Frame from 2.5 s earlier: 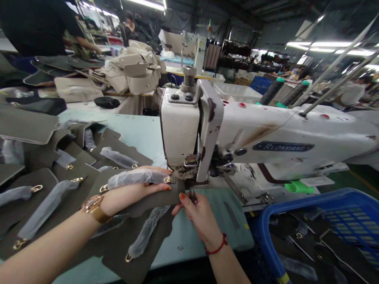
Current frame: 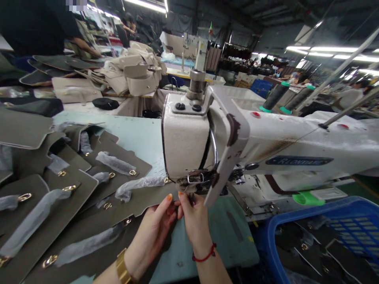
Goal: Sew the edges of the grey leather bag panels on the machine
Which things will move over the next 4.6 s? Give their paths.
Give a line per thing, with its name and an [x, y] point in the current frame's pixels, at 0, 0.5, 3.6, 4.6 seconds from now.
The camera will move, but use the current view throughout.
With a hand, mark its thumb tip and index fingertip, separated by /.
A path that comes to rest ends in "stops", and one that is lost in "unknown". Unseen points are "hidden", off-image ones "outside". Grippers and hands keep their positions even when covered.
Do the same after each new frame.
grey leather bag panel with wrapped handle: [145, 200] [145, 197] [169, 246] [169, 248]
small metal thread snips: [192, 200] [193, 204] hidden [199, 234]
left hand: [174, 197]/[178, 201] [175, 195]/[173, 210] [182, 187]/[183, 184] [164, 241]/[173, 215]
right hand: [181, 190]/[180, 210] [183, 197]/[177, 210] [179, 200]/[175, 206] [183, 230]/[179, 234]

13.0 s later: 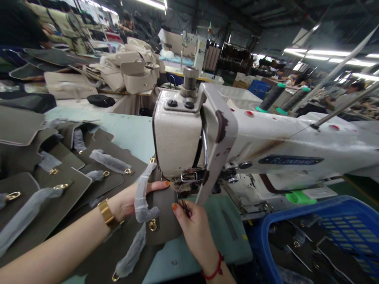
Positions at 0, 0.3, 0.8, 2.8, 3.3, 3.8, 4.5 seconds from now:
grey leather bag panel with wrapped handle: [162, 207] [171, 208] [168, 208] [166, 195] [165, 197] [164, 197] [153, 183]
small metal thread snips: [185, 208] hidden hidden [190, 214] [192, 212] [192, 211] [189, 227]
left hand: [169, 185]/[173, 187] [174, 191]/[174, 189] [178, 196]/[173, 187] unknown
right hand: [175, 205]/[173, 218] [188, 200]/[190, 215] [191, 196]/[198, 207] [174, 209]/[174, 226] [177, 205]/[173, 222] [178, 205]/[175, 225] [181, 222]/[177, 236]

